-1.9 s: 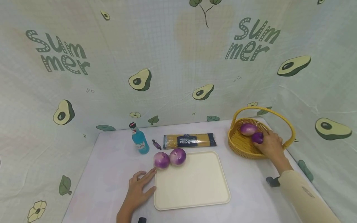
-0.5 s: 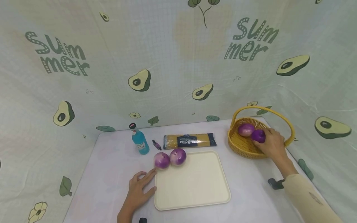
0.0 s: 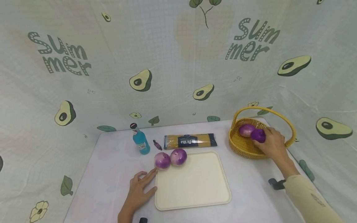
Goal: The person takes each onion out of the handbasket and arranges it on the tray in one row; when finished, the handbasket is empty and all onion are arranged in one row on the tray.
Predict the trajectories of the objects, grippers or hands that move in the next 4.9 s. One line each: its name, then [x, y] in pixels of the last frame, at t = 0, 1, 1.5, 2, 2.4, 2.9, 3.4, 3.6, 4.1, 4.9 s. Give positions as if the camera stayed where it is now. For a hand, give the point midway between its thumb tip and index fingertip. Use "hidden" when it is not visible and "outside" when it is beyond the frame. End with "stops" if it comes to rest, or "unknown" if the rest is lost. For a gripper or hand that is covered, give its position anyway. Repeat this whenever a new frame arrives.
dark purple onion: [258, 136] [256, 134] [254, 135] [253, 136] [252, 136] [251, 135] [250, 136] [249, 136] [248, 137] [245, 137]
right hand: [263, 137] [261, 135] [259, 135] [257, 136] [256, 136] [255, 136] [254, 136] [253, 137] [252, 137] [249, 137]

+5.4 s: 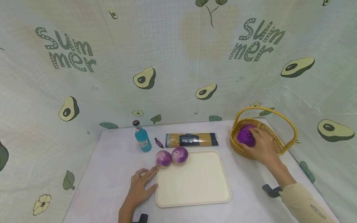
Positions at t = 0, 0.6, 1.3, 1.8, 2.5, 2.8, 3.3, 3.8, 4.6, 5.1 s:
dark purple onion: [246, 138] [244, 139] [243, 140] [241, 141] [238, 142] [236, 142] [233, 144] [229, 145] [221, 148] [215, 149]
right hand: [249, 139] [248, 139] [246, 140] [243, 142] [240, 143] [238, 144] [235, 145] [231, 146] [223, 149] [216, 151]

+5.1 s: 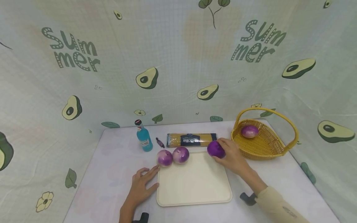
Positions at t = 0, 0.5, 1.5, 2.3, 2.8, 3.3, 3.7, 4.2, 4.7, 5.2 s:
dark purple onion: [216, 149] [210, 152] [201, 154] [198, 156] stops
right hand: [217, 151] [210, 153] [201, 155] [198, 157] [198, 156] [214, 148] [226, 143] [237, 137] [246, 133] [250, 131]

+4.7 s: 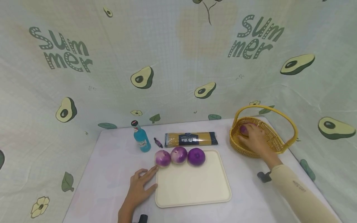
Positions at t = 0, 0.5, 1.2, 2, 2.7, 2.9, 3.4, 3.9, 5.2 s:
light purple onion: [248, 129] [247, 129] [248, 129] [248, 131] [247, 132] [247, 133] [244, 135] [238, 137] [224, 147]
right hand: [244, 132] [249, 129] [252, 127] [253, 129] [252, 132] [252, 132] [248, 135] [241, 138] [227, 148]

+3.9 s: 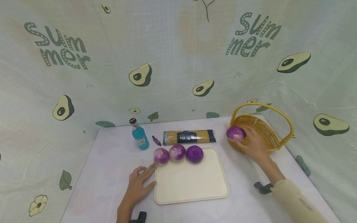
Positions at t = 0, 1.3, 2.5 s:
light purple onion: [236, 134] [222, 144] [215, 149]
right hand: [239, 136] [225, 145] [218, 152]

